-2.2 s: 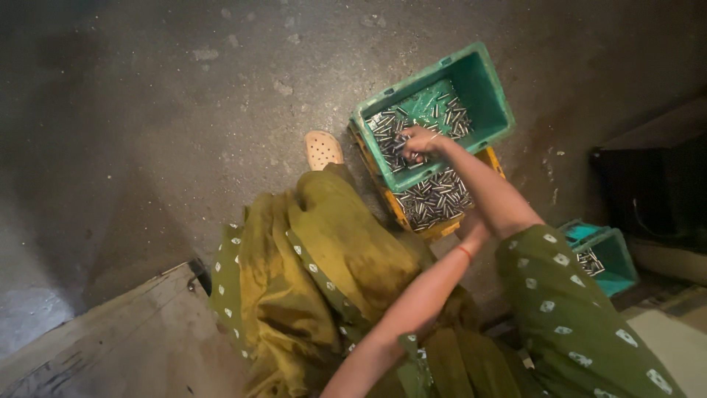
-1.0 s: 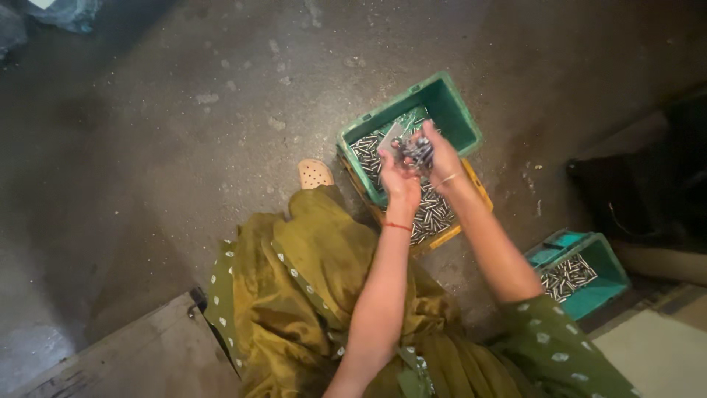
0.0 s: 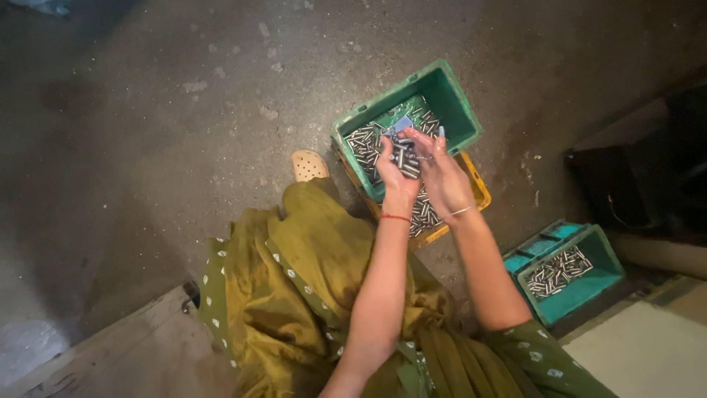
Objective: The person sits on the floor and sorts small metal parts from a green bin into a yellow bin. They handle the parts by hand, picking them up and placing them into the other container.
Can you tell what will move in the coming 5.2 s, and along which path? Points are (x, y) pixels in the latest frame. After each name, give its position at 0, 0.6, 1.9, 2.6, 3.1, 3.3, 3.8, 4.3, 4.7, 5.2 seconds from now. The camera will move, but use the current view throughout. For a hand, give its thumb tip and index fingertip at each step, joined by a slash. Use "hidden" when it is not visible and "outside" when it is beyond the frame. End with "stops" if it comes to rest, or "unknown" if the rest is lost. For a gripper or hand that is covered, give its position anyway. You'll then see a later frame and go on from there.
handful of metal pins: (404, 158) (411, 164) (428, 206) (427, 207) (427, 206) (427, 207) (428, 211) (415, 201) (417, 191) (415, 197)
flat grey metal gauge plate: (400, 126) (415, 139) (443, 192) (445, 194) (442, 192) (445, 194) (447, 196) (428, 183) (430, 173) (426, 177)
small metal pin: hidden (434, 174) (452, 200) (455, 205) hidden hidden hidden hidden hidden hidden
small metal pin: hidden hidden hidden hidden (451, 203) (453, 205) (454, 205) (496, 206) hidden hidden
left hand: (380, 130)/(399, 129) (399, 132)/(413, 140) (433, 177)/(440, 189) (437, 177)/(442, 189) (434, 175)/(440, 191) (436, 177)/(443, 192) (442, 181)/(447, 193) (425, 169)/(430, 181) (418, 161)/(426, 173) (413, 164)/(424, 174)
right hand: (443, 139)/(409, 134) (449, 173)/(443, 170) (454, 198)/(452, 193) (459, 200)/(452, 208) (452, 206)/(453, 194) (453, 208)/(459, 196) (447, 208)/(453, 196) (491, 200)/(478, 201) (446, 212)/(448, 200) (420, 215)/(424, 208)

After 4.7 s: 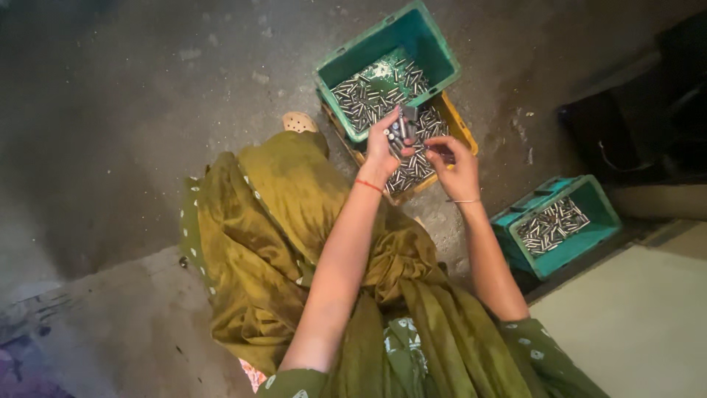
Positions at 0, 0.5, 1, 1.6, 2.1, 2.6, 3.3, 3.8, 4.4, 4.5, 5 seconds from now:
handful of metal pins: (397, 133) (395, 138) (393, 148) (410, 155) (410, 149) (411, 151) (403, 145) (404, 146) (410, 146) (413, 147) (403, 139)
flat grey metal gauge plate: (409, 114) (404, 117) (402, 128) (426, 138) (427, 134) (430, 137) (415, 131) (418, 130) (424, 132) (428, 135) (412, 122)
left hand: (396, 102)/(405, 114) (391, 104)/(403, 114) (389, 119)/(399, 127) (415, 123)/(424, 133) (417, 122)/(425, 129) (420, 121)/(427, 132) (405, 115)/(415, 126) (406, 113)/(411, 131) (416, 114)/(424, 131) (419, 116)/(425, 133) (399, 109)/(411, 119)
right hand: (426, 152)/(428, 139) (405, 165)/(410, 159) (387, 176)/(399, 168) (439, 141)/(437, 132) (433, 144)/(434, 138) (435, 136)/(432, 148) (412, 151)/(419, 128) (439, 139)/(434, 128) (434, 137)/(427, 132) (432, 135)/(426, 127) (425, 154)/(434, 138)

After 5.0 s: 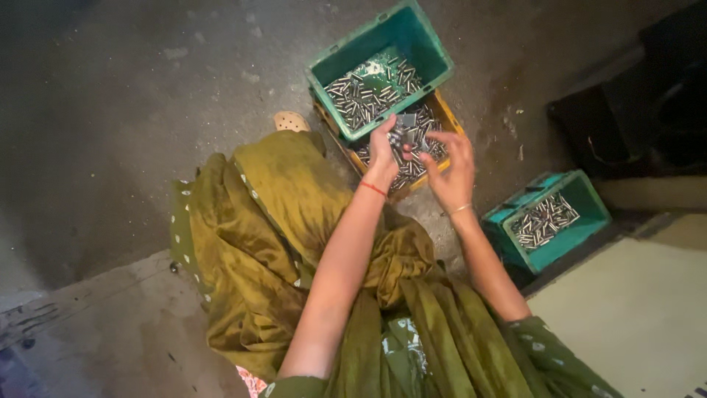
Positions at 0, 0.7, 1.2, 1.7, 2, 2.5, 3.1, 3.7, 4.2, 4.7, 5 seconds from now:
flat grey metal gauge plate: (407, 122) (416, 130) (420, 133) (394, 107) (405, 114) (410, 123) (417, 131) (409, 111) (414, 128) (414, 133) (414, 139)
small metal pin: hidden hidden hidden hidden hidden (430, 123) (425, 136) hidden hidden hidden hidden
left hand: (393, 108)/(405, 119) (403, 117)/(412, 130) (407, 119)/(412, 133) (381, 104)/(398, 116) (392, 106)/(403, 118) (397, 109)/(408, 124) (404, 113)/(412, 128) (391, 107)/(404, 118) (402, 110)/(413, 128) (406, 116)/(409, 137) (408, 121)/(409, 140)
right hand: (421, 153)/(430, 138) (436, 135)/(437, 121) (429, 139)/(425, 134) (400, 157)/(407, 146) (395, 158)/(403, 146) (426, 132)/(427, 117) (424, 134)/(423, 128) (397, 156)/(404, 142) (427, 134)/(427, 126) (426, 142)/(425, 139) (422, 145)/(423, 146)

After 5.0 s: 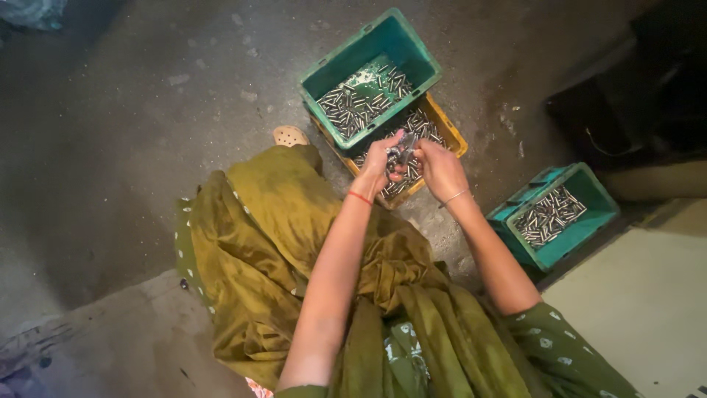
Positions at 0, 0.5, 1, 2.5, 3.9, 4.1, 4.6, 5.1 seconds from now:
handful of metal pins: (394, 158) (395, 157) (390, 154) (377, 141) (391, 154) (392, 156) (395, 158) (380, 154)
flat grey metal gauge plate: (408, 144) (408, 143) (398, 134) (377, 119) (401, 138) (403, 142) (405, 142) (388, 136)
small metal pin: hidden hidden hidden hidden (412, 136) (411, 139) (409, 145) (433, 151)
left hand: (401, 127)/(404, 146) (402, 122)/(403, 141) (388, 120)/(393, 137) (369, 110)/(380, 124) (391, 122)/(396, 141) (393, 123)/(399, 141) (395, 125)/(406, 140) (378, 122)/(389, 132)
right hand: (416, 149)/(417, 150) (421, 153)/(417, 150) (425, 136)/(413, 138) (420, 157)/(424, 145) (415, 135)/(413, 127) (414, 136)/(410, 131) (408, 141)/(405, 136) (425, 142)/(422, 158)

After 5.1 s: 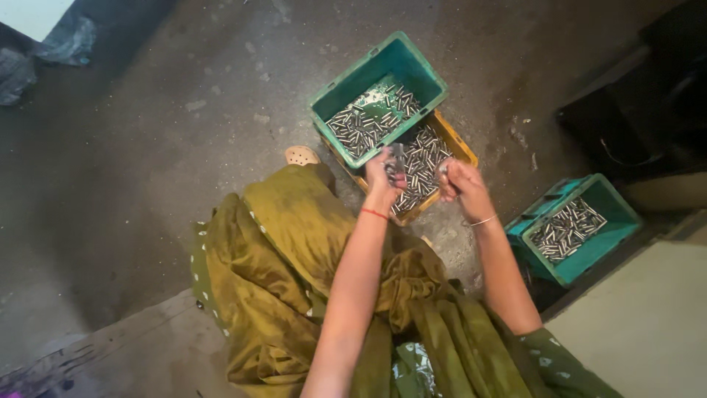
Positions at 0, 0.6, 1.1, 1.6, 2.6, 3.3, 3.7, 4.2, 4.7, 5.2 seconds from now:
handful of metal pins: (391, 171) (392, 171) (399, 169) (407, 176) stops
flat grey metal gauge plate: (398, 154) (397, 151) (409, 156) (419, 164) (406, 151) (418, 161) (412, 159) (406, 148) (405, 158) (413, 160)
small metal pin: hidden hidden hidden hidden hidden hidden hidden hidden (433, 171) (419, 167)
left hand: (387, 140)/(399, 150) (390, 144)/(400, 154) (399, 138)/(406, 156) (412, 141)/(422, 162) (400, 145)/(407, 156) (410, 143)/(412, 162) (403, 139)/(406, 161) (396, 133)/(405, 150) (399, 136)/(403, 158) (404, 138)/(407, 159)
right hand: (435, 159)/(433, 175) (393, 184)/(397, 165) (421, 163)/(420, 147) (421, 162)/(416, 158) (399, 181)/(403, 161) (422, 165)/(422, 158) (421, 169)/(421, 164) (401, 182)/(400, 172) (437, 139)/(425, 142) (424, 159)/(418, 151)

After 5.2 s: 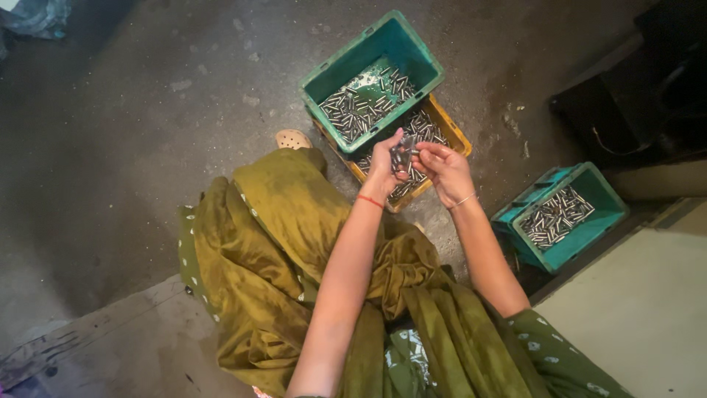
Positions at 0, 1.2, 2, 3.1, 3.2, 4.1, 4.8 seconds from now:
handful of metal pins: (399, 161) (402, 160) (388, 148) (398, 156) (399, 156) (383, 143) (391, 151)
flat grey metal gauge plate: (408, 145) (415, 149) (390, 128) (408, 144) (408, 145) (385, 126) (397, 136)
small metal pin: hidden hidden hidden hidden hidden (427, 152) (414, 138)
left hand: (400, 123)/(402, 145) (411, 123)/(411, 142) (374, 112)/(396, 123) (397, 117)/(412, 125) (398, 117)/(411, 125) (370, 113)/(393, 118) (387, 117)/(403, 126)
right hand: (420, 144)/(414, 136) (418, 142)/(418, 157) (399, 157)/(402, 143) (412, 150)/(412, 142) (412, 151)/(412, 143) (426, 156)/(427, 150) (413, 137)/(412, 126)

